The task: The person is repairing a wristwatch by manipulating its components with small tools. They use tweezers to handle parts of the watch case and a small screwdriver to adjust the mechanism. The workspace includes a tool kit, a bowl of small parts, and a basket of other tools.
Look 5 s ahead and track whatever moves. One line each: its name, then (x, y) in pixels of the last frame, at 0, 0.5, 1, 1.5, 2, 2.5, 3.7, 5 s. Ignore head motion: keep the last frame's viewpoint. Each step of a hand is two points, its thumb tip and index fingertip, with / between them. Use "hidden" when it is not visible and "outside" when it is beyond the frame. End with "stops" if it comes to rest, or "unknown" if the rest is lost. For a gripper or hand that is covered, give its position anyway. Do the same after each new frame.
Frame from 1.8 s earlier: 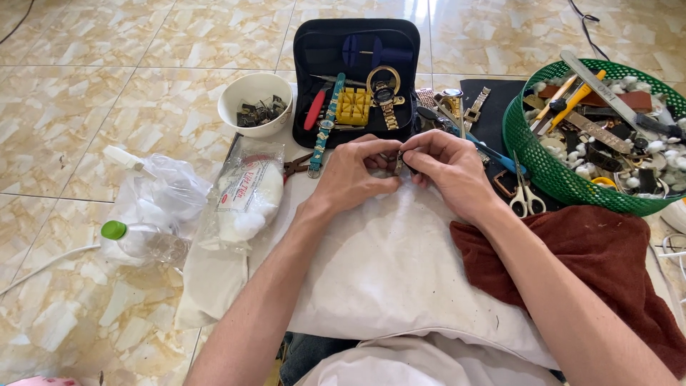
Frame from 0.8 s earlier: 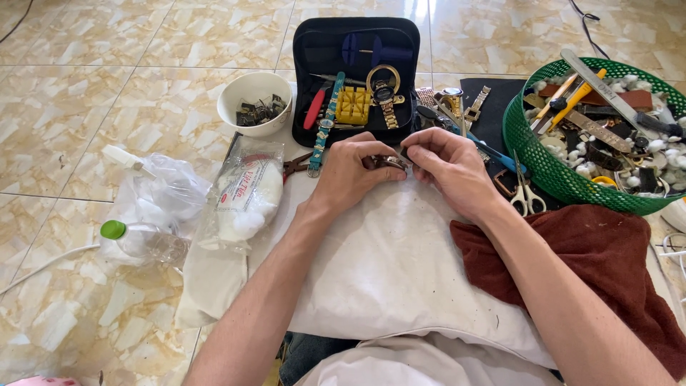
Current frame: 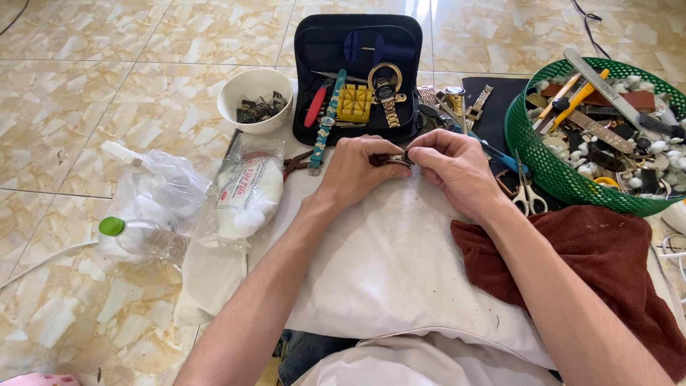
right hand: (413, 155)/(411, 142) (407, 156)/(409, 142) (408, 162)/(418, 142) (411, 156)/(423, 140) (409, 161)/(422, 147) (410, 155)/(421, 141) (409, 163)/(427, 152) (406, 161)/(407, 144)

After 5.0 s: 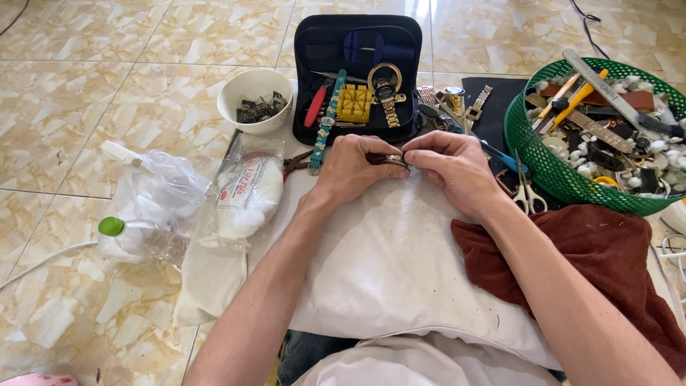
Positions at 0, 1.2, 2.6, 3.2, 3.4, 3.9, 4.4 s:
straight steel tweezers: hidden hidden hidden (447, 112) (442, 117) (439, 122) (438, 137)
left hand: (408, 178)/(401, 156) (406, 177)/(399, 155) (400, 180)/(392, 163) (394, 147)/(390, 150) stops
right hand: (406, 160)/(407, 144) (403, 160)/(403, 143) (411, 140)/(408, 140) (468, 119)/(461, 113) (462, 126)/(458, 122) (457, 134)/(461, 127) (442, 148)/(450, 146)

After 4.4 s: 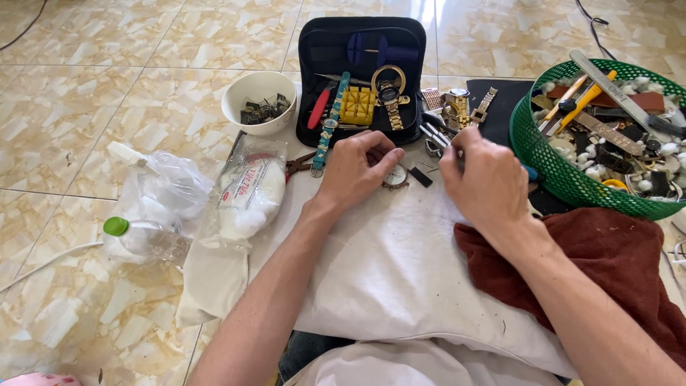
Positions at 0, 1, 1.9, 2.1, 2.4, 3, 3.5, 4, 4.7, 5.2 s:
straight steel tweezers: (442, 142) (503, 147) (506, 159) (514, 146) (461, 147) (442, 162) (450, 151) (480, 142) (461, 152) (472, 144)
small cotton ball: hidden hidden hidden (495, 135) (438, 133) (388, 141) (385, 145) (385, 147) (386, 148) hidden
blue-handled pliers: (476, 143) (476, 143) (476, 143) (476, 143) (476, 143) (476, 143) (476, 143) (471, 128) stops
left hand: (399, 153)/(396, 154) (399, 154)/(394, 157) (398, 156)/(396, 154) (398, 156)/(394, 154) (403, 163)/(401, 133) (398, 147)/(401, 146) (393, 147)/(401, 140) (393, 151)/(400, 144) stops
right hand: (446, 152)/(454, 150) (509, 157)/(519, 154) (513, 167)/(523, 172) (522, 152)/(527, 157) (474, 156)/(472, 159) (446, 177)/(451, 172) (455, 169)/(466, 163) (482, 157)/(494, 156) (465, 165)/(473, 160) (482, 156)/(493, 156)

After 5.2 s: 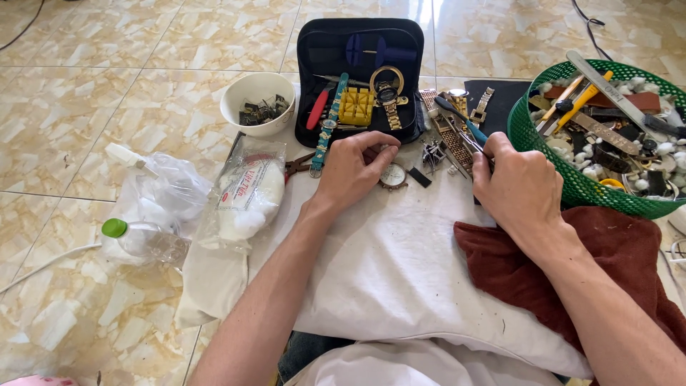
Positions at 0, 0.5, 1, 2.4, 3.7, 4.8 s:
straight steel tweezers: (472, 143) (487, 134) (487, 147) stops
curved-tip steel tweezers: hidden hidden (461, 161) (425, 154) (415, 156) (418, 154)
blue-handled pliers: (472, 129) (477, 118) (492, 134) stops
right hand: (482, 156)/(493, 155) (493, 150)/(511, 148) (462, 172)/(477, 165) (421, 167)/(423, 159) (420, 166)/(416, 160) (427, 163)/(418, 169)

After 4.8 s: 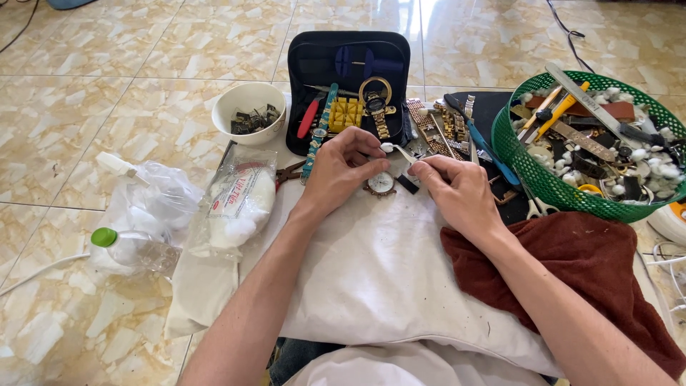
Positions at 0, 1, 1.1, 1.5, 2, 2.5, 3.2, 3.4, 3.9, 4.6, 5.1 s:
curved-tip steel tweezers: (409, 158) (405, 161) (405, 161) (406, 161) (407, 160) (404, 164) (406, 158) (406, 159) (405, 162) (403, 158) (330, 150)
small cotton ball: (387, 147) (383, 147) (383, 147) (386, 151) (384, 148) (385, 153) (383, 149) (382, 149) (382, 149) (379, 149) (305, 141)
left hand: (389, 168)/(380, 148) (383, 154)/(382, 142) (382, 153)/(382, 142) (382, 158)/(386, 146) (381, 152)/(386, 144) (383, 158)/(387, 147) (384, 155)/(382, 133) (383, 157)/(379, 129) (385, 157)/(379, 133) (358, 162)/(361, 157) (278, 157)/(281, 148)
right hand: (418, 167)/(410, 172) (414, 170)/(407, 176) (414, 171)/(407, 176) (414, 168)/(407, 176) (414, 169)/(409, 174) (414, 174)/(409, 169) (413, 167)/(406, 171) (414, 170)/(405, 174) (413, 173)/(406, 176) (411, 167)/(405, 161) (341, 158)/(332, 149)

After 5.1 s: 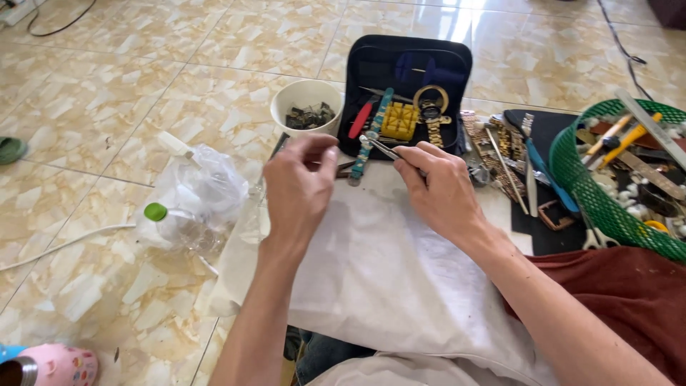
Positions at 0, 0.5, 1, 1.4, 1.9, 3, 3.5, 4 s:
curved-tip steel tweezers: (388, 151) (269, 141) (216, 139) (211, 138) (202, 142) (209, 145) (265, 137) (435, 166)
small cotton ball: (364, 139) (239, 130) (193, 135) (188, 136) (178, 140) (186, 142) (242, 135) (411, 159)
left hand: (335, 154)/(338, 144) (205, 163)/(169, 152) (224, 150)/(159, 115) (218, 146)/(157, 111) (207, 150)/(149, 119) (214, 158)/(155, 121) (186, 135)/(165, 112) (398, 192)/(381, 156)
right hand: (399, 161)/(390, 151) (279, 152)/(267, 136) (227, 146)/(241, 162) (221, 144)/(229, 159) (211, 149)/(215, 159) (216, 149)/(226, 164) (278, 144)/(276, 147) (451, 177)/(442, 164)

